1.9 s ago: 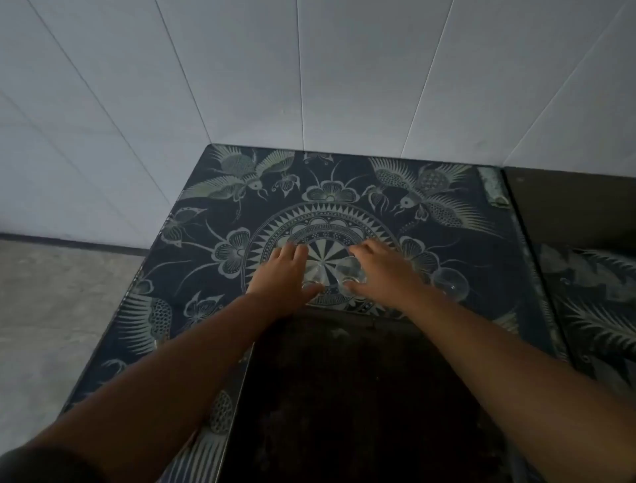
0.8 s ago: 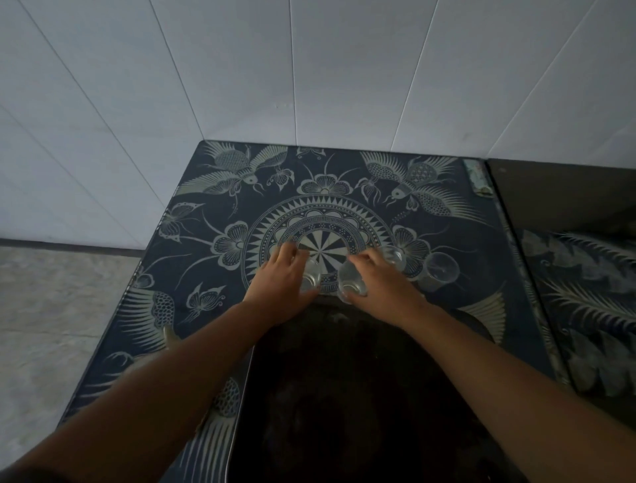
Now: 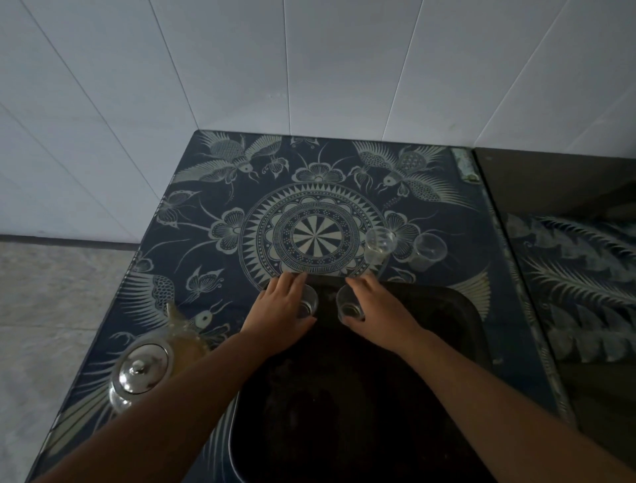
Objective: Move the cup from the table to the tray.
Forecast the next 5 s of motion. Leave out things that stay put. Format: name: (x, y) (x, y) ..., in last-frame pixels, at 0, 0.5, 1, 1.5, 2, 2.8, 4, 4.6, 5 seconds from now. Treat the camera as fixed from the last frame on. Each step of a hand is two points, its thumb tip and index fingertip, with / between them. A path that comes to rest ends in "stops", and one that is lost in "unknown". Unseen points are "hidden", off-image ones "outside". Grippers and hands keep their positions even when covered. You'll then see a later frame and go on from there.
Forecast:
small clear plastic cup: (351, 304) (353, 312) (354, 316) stops
small clear plastic cup: (379, 245) (379, 245) (379, 245) (379, 245) (379, 245) (379, 245) (400, 256) (417, 298) (417, 308)
small clear plastic cup: (426, 252) (426, 252) (426, 252) (426, 252) (426, 252) (426, 252) (446, 262) (456, 299) (455, 313)
left hand: (316, 316)/(303, 268) (313, 322)/(301, 277) (308, 324)/(299, 274) (310, 329)/(296, 270) (351, 291)/(337, 249) (400, 260)/(383, 221) (416, 267)/(402, 234) (433, 312)/(417, 272) (433, 322)/(415, 281)
right hand: (341, 315)/(347, 273) (345, 325)/(351, 282) (345, 330)/(351, 284) (344, 329)/(351, 281) (381, 288)/(388, 258) (424, 258)/(435, 218) (440, 272)/(452, 232) (450, 313)/(459, 267) (452, 328)/(455, 285)

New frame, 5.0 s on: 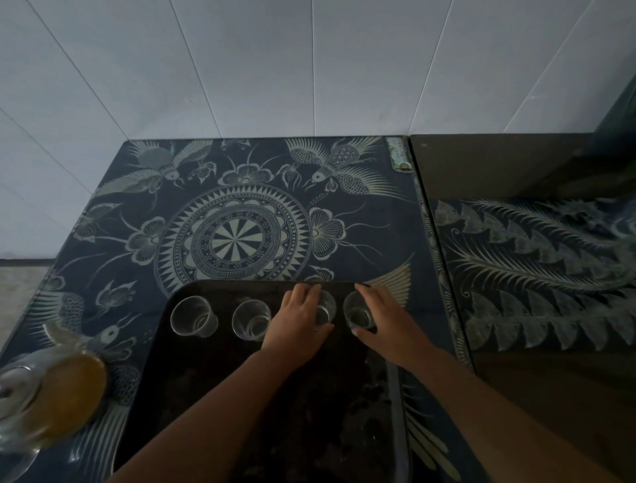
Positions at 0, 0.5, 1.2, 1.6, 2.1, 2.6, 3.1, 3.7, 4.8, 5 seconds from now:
small clear plastic cup: (195, 318) (195, 318) (195, 318) (195, 318) (195, 318) (195, 318) (195, 318) (197, 315) (212, 326) (215, 328)
small clear plastic cup: (252, 321) (252, 321) (252, 321) (252, 321) (252, 321) (252, 321) (252, 321) (247, 321) (224, 379) (213, 395)
small clear plastic cup: (322, 308) (319, 314) (317, 318) (319, 319) (319, 320) stops
small clear plastic cup: (359, 310) (361, 320) stops
left hand: (332, 321)/(317, 280) (328, 329)/(314, 284) (326, 332)/(313, 283) (327, 336)/(315, 285) (328, 340)/(314, 284) (290, 320)/(281, 281) (192, 312)/(194, 291) (203, 334)/(193, 287) (213, 346)/(209, 300) (215, 348)/(212, 301)
right hand: (351, 326)/(357, 281) (354, 337)/(359, 292) (353, 337)/(357, 292) (351, 338)/(359, 288) (344, 339)/(356, 287) (316, 330)/(321, 287) (233, 331)/(238, 288) (229, 334)/(246, 286) (212, 398)/(222, 348) (202, 414)/(211, 361)

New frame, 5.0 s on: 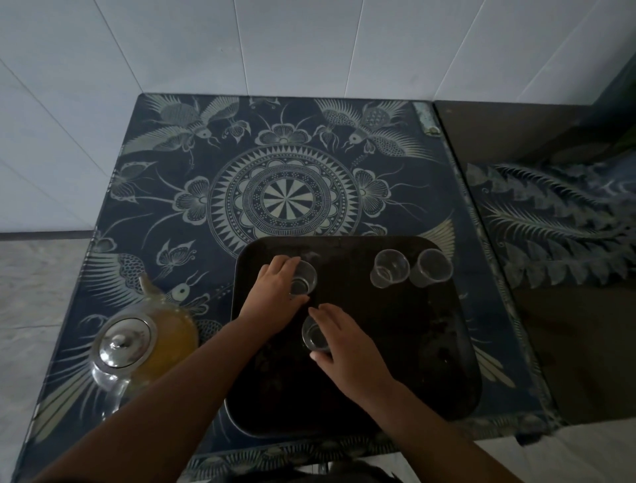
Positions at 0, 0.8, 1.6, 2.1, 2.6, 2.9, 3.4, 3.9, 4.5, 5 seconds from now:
small clear plastic cup: (318, 334) (297, 367) stops
small clear plastic cup: (390, 268) (390, 268) (390, 268) (390, 268) (390, 268) (393, 267) (393, 267) (394, 272) (397, 275) (399, 277)
small clear plastic cup: (431, 268) (431, 268) (431, 268) (431, 268) (431, 268) (431, 266) (426, 268) (427, 281) (420, 321) (407, 343)
left hand: (306, 295)/(295, 253) (306, 300)/(297, 253) (308, 305)/(292, 255) (345, 280)/(338, 246) (401, 277)/(386, 247) (410, 282)/(382, 236) (407, 280)/(387, 237) (406, 286)/(388, 247) (408, 291)/(391, 251) (408, 293)/(393, 252)
right hand: (310, 350)/(311, 305) (285, 391)/(292, 333) (287, 368)/(300, 317) (374, 305)/(377, 274) (439, 277)/(442, 244) (427, 281)/(435, 239) (422, 278)/(429, 244) (426, 291)/(431, 257) (416, 337)/(421, 297) (403, 359)/(407, 315)

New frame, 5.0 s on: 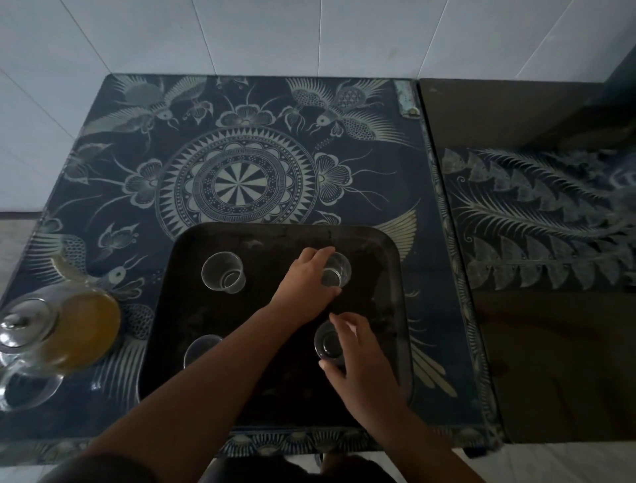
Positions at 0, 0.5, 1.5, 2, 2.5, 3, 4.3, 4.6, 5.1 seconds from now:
small clear plastic cup: (333, 342) (322, 352) stops
left hand: (338, 288)/(329, 243) (337, 290)/(329, 243) (336, 293)/(321, 246) (335, 295)/(320, 246) (310, 306)/(286, 254) (272, 305)/(262, 265) (156, 362)/(151, 319) (76, 405)/(74, 375) outside
right hand: (320, 359)/(331, 311) (306, 372)/(319, 321) (308, 376)/(321, 324) (309, 378)/(323, 321) (311, 367)/(324, 316) (302, 330)/(316, 291) (238, 355)/(244, 312) (176, 365)/(176, 324) (80, 418)/(86, 359)

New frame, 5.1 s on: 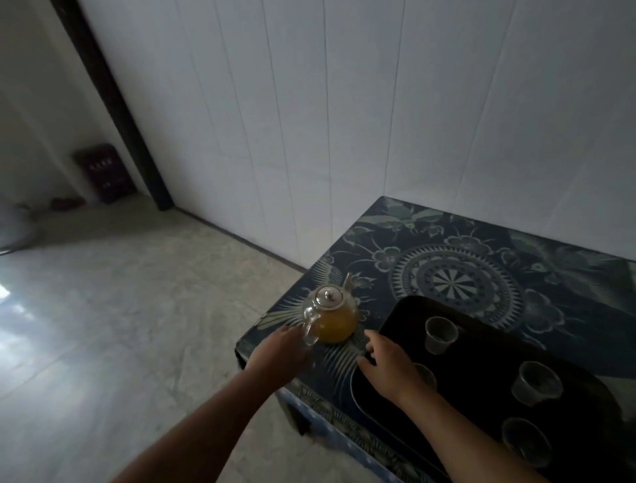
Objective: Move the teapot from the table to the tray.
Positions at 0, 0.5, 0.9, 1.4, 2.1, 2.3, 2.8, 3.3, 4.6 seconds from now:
glass teapot with metal lid: (331, 316) (331, 316) (331, 316) (331, 316) (330, 312) (330, 313) (327, 303) (328, 305) (382, 316)
left hand: (307, 348)/(306, 339) (299, 311)/(299, 316) (313, 280)/(313, 285) (340, 281)/(342, 286) (346, 282)/(349, 291) (345, 287)/(352, 291) (343, 278)/(350, 291) (345, 284)/(348, 291) (390, 269)/(402, 283)
right hand: (357, 356)/(365, 328) (327, 337)/(339, 321) (317, 316)/(342, 316) (317, 290)/(348, 321) (330, 307)/(352, 326) (328, 308)/(353, 327) (324, 290)/(354, 314) (320, 292)/(356, 316) (389, 314)/(439, 329)

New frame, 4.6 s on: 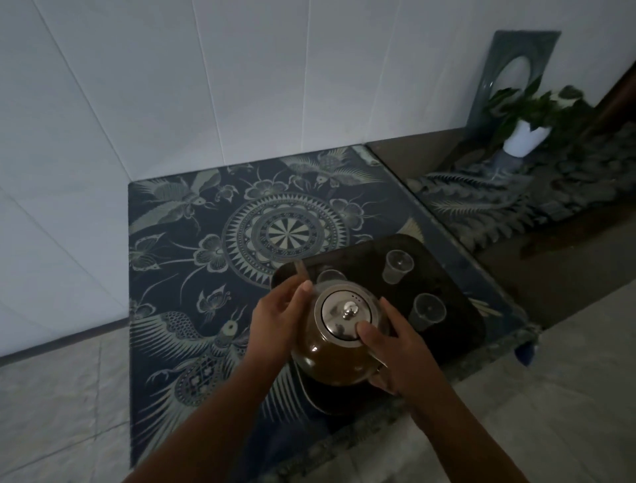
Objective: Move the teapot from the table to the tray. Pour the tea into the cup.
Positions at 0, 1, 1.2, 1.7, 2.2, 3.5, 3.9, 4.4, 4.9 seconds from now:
glass teapot with metal lid: (340, 334) (451, 380) (446, 387) (434, 395) (433, 392) (437, 394) stops
left hand: (309, 279)/(321, 281) (412, 337)/(420, 350) (409, 344)/(413, 359) (397, 352)/(403, 372) (395, 350)/(402, 373) (391, 353)/(401, 376) (387, 351)/(398, 375) (391, 351)/(405, 372) (392, 351)/(407, 374)
right hand: (357, 328)/(373, 292) (475, 367)/(473, 334) (465, 369)/(465, 341) (446, 365)/(452, 345) (438, 358)/(446, 342) (425, 346)/(451, 338) (414, 341)/(437, 342) (418, 341)/(437, 345) (417, 341)/(433, 352)

